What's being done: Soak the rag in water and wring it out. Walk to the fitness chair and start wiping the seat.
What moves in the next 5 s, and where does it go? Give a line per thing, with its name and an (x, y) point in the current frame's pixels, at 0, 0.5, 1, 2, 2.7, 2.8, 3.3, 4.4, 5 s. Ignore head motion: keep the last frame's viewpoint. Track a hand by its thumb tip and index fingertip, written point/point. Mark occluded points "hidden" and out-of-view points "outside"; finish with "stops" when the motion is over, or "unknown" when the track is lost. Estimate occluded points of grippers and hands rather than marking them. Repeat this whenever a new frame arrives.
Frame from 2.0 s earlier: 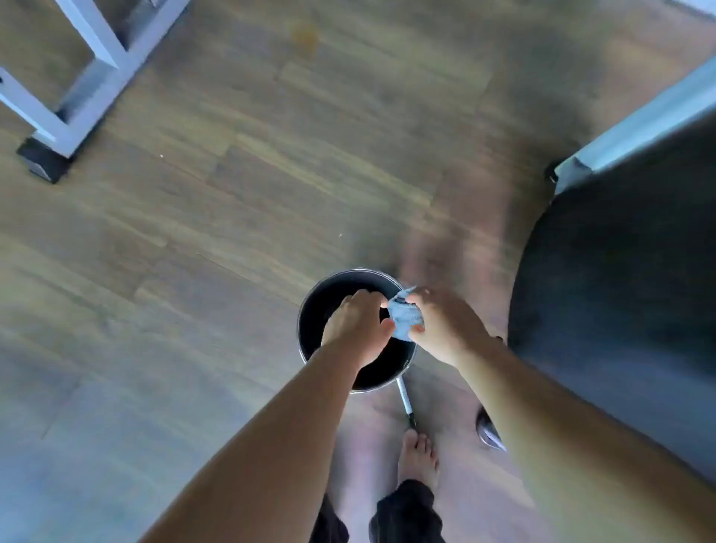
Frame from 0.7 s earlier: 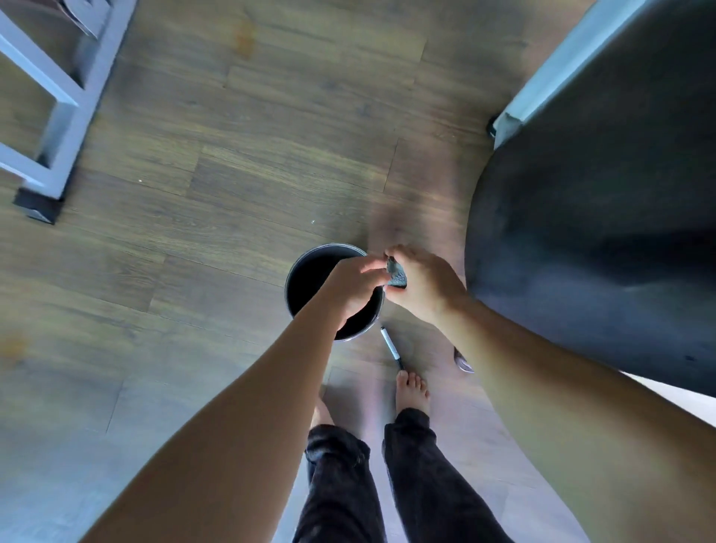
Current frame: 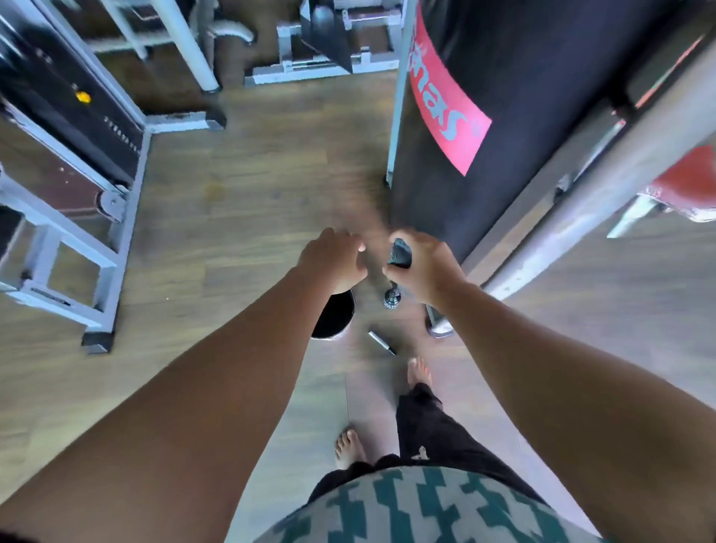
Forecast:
gray-blue rag: (399, 256) (598, 322) outside outside outside outside outside (681, 162) (706, 166)
left hand: (359, 265)/(361, 246) (546, 324)/(551, 297) outside outside outside outside outside/(713, 167) (659, 164)/(637, 153) (657, 165)/(635, 155)
right hand: (389, 269)/(392, 245) (589, 332)/(606, 302) outside outside outside outside outside (684, 156)/(679, 145) (710, 165)/(702, 152)

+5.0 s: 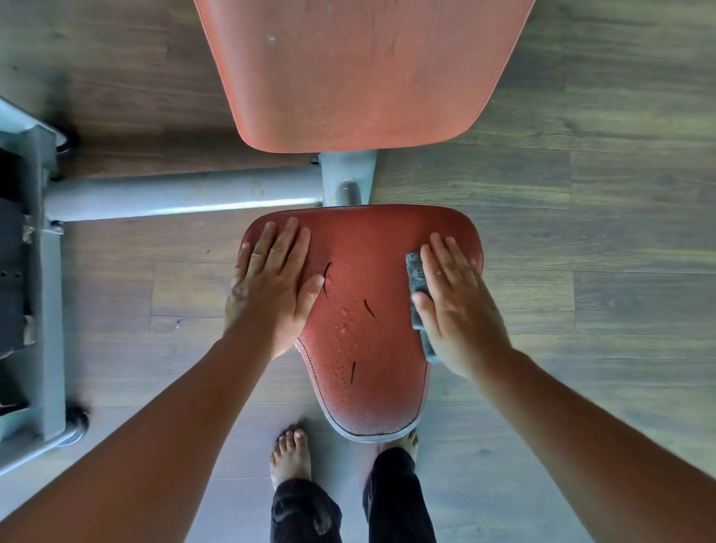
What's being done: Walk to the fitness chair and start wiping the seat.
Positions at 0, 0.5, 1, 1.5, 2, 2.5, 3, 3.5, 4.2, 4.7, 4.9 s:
gray-blue rag: (418, 291) (385, 315) (349, 329) (322, 326) (299, 306) (280, 304) (269, 310) (286, 332) (290, 301) (343, 299) (340, 358)
left hand: (314, 272)/(297, 228) (315, 272)/(299, 228) (309, 271)/(294, 228) (276, 282)/(262, 237) (263, 292)/(243, 245) (256, 303)/(227, 260) (260, 312)/(225, 274) (276, 330)/(229, 294) (299, 367)/(266, 321) (297, 361)/(276, 314) (312, 341)/(295, 298)
right hand: (420, 295)/(430, 251) (391, 309)/(398, 262) (351, 343)/(354, 294) (327, 326)/(330, 280) (306, 315)/(301, 268) (283, 303)/(272, 260) (274, 326)/(251, 286) (291, 341)/(267, 299) (293, 313)/(289, 266) (342, 315)/(356, 268) (346, 380)/(355, 329)

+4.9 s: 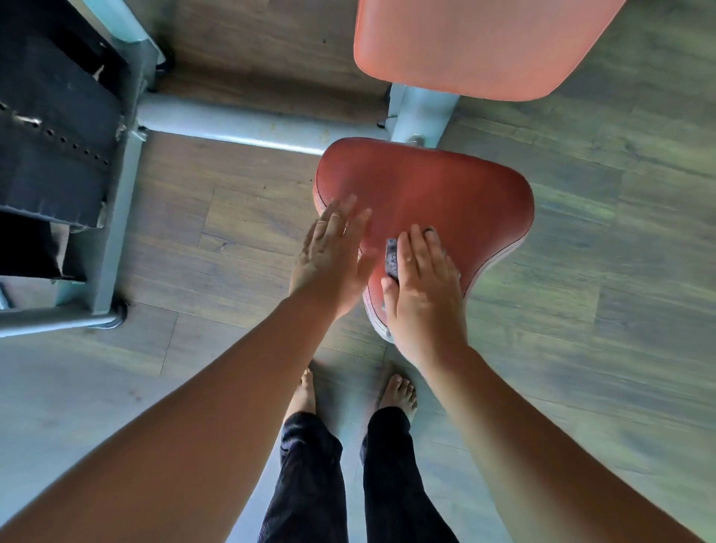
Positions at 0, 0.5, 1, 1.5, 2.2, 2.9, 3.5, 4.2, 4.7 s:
gray-blue rag: (393, 264) (417, 269) (429, 267) (449, 251) (470, 201) (470, 200) (469, 223) (465, 323) (467, 298)
left hand: (372, 243)/(364, 205) (390, 223)/(382, 189) (406, 223)/(398, 185) (410, 228)/(402, 189) (411, 228)/(402, 190) (412, 226)/(405, 189) (414, 226)/(414, 202) (454, 247)/(456, 226) (460, 252)/(454, 230)
right hand: (395, 281)/(410, 244) (414, 285)/(437, 249) (427, 276)/(452, 245) (446, 263)/(467, 232) (464, 207)/(480, 175) (464, 195)/(483, 167) (481, 199)/(485, 207) (467, 329)/(495, 299) (481, 304)/(505, 273)

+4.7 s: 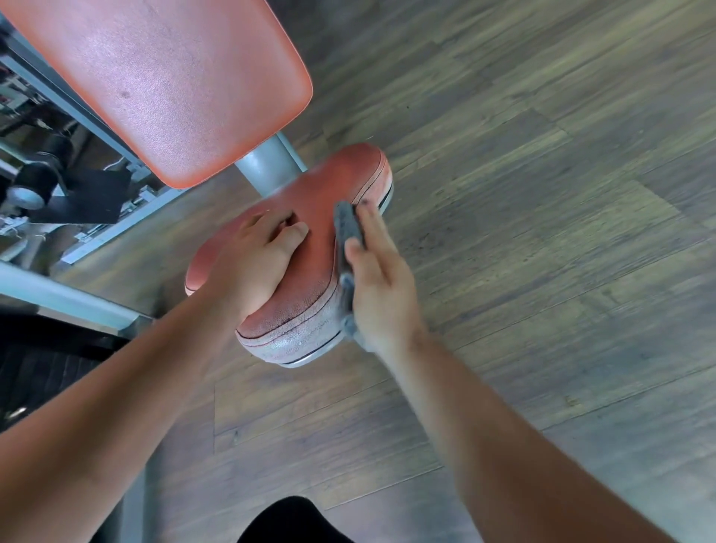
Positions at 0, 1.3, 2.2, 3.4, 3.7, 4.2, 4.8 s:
gray-blue rag: (348, 252) (353, 201) (359, 190) (219, 220) (194, 282) (199, 350) (222, 347)
left hand: (303, 219)/(302, 215) (299, 217)/(299, 209) (299, 218)/(297, 208) (194, 187)/(211, 155) (130, 244)/(153, 222) (175, 341)/(186, 323) (220, 357)/(206, 333)
right hand: (352, 238)/(364, 198) (359, 198)/(361, 157) (358, 192)/(367, 156) (211, 198)/(174, 169) (171, 222)/(166, 211) (246, 293)/(227, 277) (237, 294)/(231, 280)

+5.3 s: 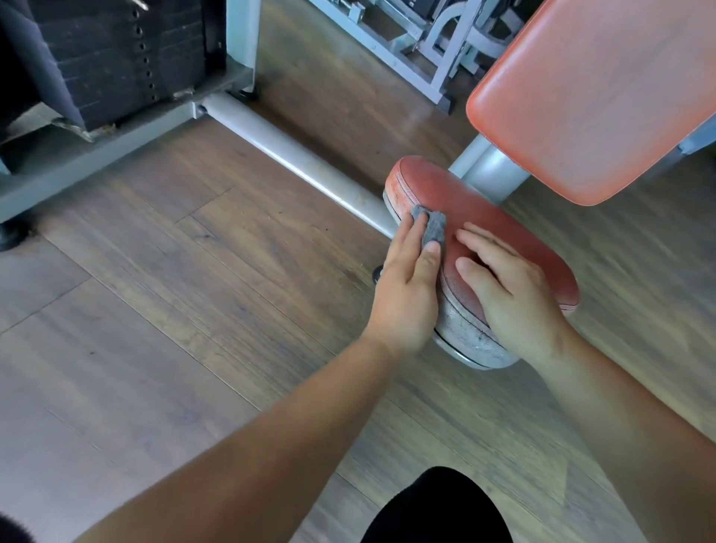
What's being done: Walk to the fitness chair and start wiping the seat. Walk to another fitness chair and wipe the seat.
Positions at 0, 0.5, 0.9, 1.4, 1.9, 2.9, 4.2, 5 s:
gray-blue rag: (433, 230) (427, 182) (432, 246) (430, 238) (431, 261) outside hidden hidden
left hand: (429, 252)/(420, 219) (423, 195)/(409, 164) (431, 258)/(424, 222) (429, 260)/(422, 227) (434, 276)/(429, 239) unknown
right hand: (468, 260)/(456, 232) (465, 259)/(456, 231) (468, 259)/(457, 230) (466, 259)/(457, 231) (465, 259)/(458, 231) outside unknown

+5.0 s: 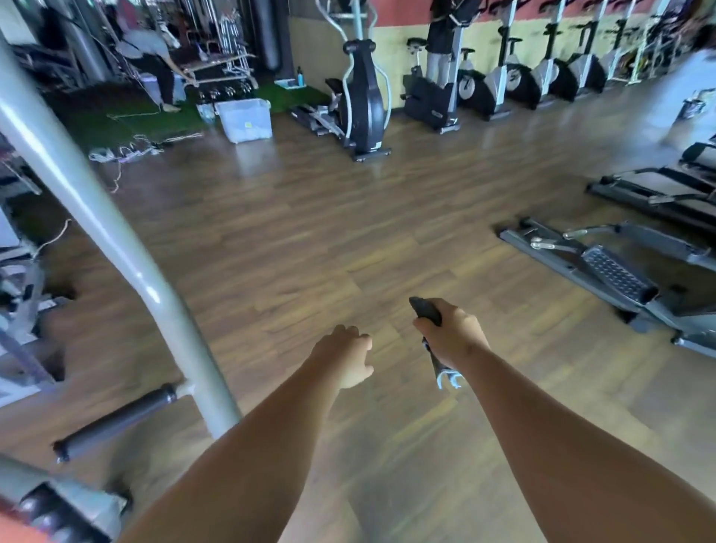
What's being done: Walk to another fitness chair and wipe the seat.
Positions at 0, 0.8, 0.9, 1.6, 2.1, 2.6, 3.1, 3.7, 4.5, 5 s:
gray-blue rag: (431, 327) (316, 178) (297, 170) (212, 124) (159, 104) (145, 92) (106, 80) (74, 71) (6, 87) outside
left hand: (371, 359)/(367, 338) (287, 211)/(281, 205) (270, 203)/(264, 198) (193, 150)/(187, 149) (144, 126)/(139, 126) (128, 108)/(125, 109) (96, 97)/(93, 98) (68, 88)/(66, 91) (3, 102)/(1, 108) (2, 130)/outside
right hand: (419, 315)/(415, 303) (308, 177)/(306, 176) (291, 172)/(290, 171) (205, 123)/(206, 123) (155, 105)/(158, 106) (137, 90)/(136, 90) (102, 80)/(100, 80) (71, 73)/(73, 72) (3, 87)/(0, 88) outside

